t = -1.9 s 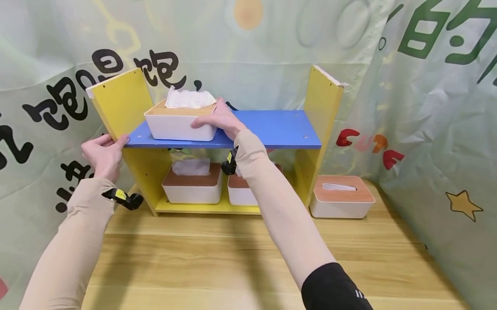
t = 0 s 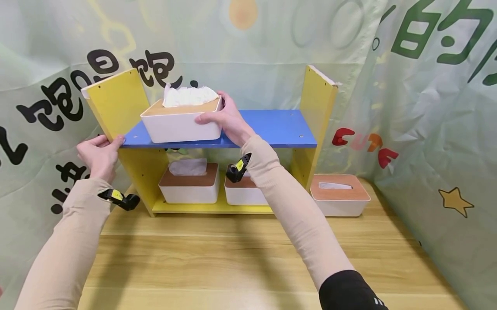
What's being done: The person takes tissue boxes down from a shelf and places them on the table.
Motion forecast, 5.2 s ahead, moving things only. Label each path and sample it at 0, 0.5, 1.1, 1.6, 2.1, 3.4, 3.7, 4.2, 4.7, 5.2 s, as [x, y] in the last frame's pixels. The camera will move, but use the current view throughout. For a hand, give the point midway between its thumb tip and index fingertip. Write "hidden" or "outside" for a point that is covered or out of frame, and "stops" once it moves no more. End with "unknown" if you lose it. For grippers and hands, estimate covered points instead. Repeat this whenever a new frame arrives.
white tissue box with light bamboo lid: [182, 119] [189, 119] [201, 123] [215, 129] [229, 138] [259, 167] [263, 174] [270, 185] [270, 200] [273, 211]
right hand: [208, 103] [217, 104] [230, 110] [243, 116] [259, 125] [288, 155] [292, 161] [296, 175] [294, 190] [296, 201]

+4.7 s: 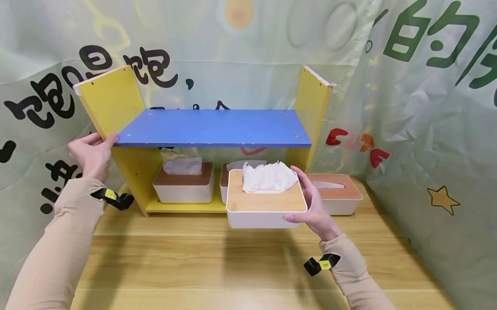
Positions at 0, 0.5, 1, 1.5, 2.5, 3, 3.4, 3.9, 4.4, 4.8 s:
white tissue box with light bamboo lid: [266, 199] [269, 210] [282, 219] [301, 226] [328, 238] [332, 240] [331, 242] [330, 242] [334, 241] [339, 237]
right hand: [290, 189] [291, 200] [304, 211] [324, 220] [353, 234] [354, 237] [355, 242] [355, 235] [354, 227] [360, 221]

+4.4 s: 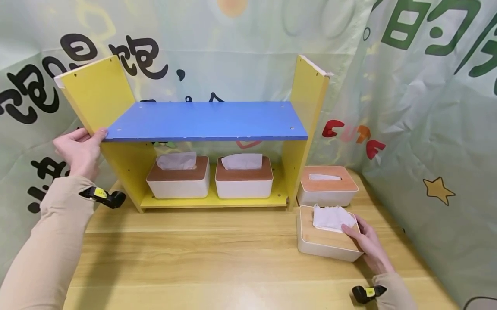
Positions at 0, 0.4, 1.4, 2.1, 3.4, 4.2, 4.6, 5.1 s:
white tissue box with light bamboo lid: [330, 233] [335, 229] [336, 228] stops
right hand: [351, 220] [356, 214] [359, 212] [359, 211] [359, 212] [360, 208] [361, 209] [349, 204]

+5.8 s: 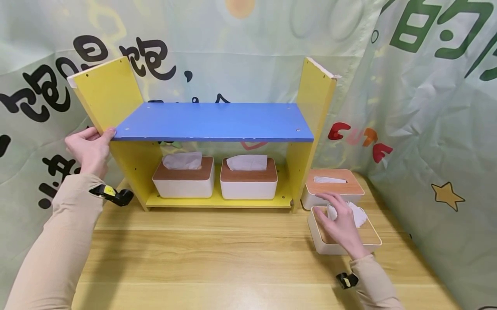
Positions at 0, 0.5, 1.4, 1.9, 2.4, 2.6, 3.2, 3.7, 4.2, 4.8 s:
right hand: [321, 203] [304, 204] [289, 198] [285, 197] [281, 192] [279, 189] [274, 180] [273, 175] [272, 173] [272, 171]

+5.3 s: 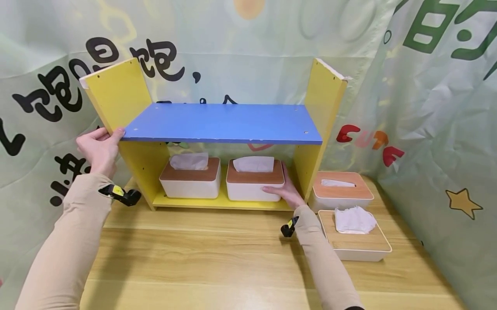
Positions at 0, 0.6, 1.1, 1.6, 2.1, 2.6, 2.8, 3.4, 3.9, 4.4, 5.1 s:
white tissue box with reddish wood lid: [256, 181] [255, 182] [254, 182] [253, 182] [252, 183] [252, 183] [252, 183] [252, 183] [253, 185] [254, 186] [254, 191]

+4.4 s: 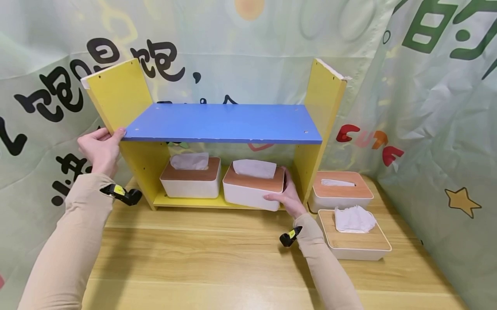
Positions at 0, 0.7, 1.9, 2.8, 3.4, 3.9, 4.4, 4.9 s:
white tissue box with reddish wood lid: [254, 186] [254, 190] [258, 198] [262, 207] [264, 213] [264, 218] [265, 222] [265, 224]
right hand: [279, 181] [280, 185] [284, 193] [288, 203] [290, 209] [290, 213] [291, 217] [291, 219]

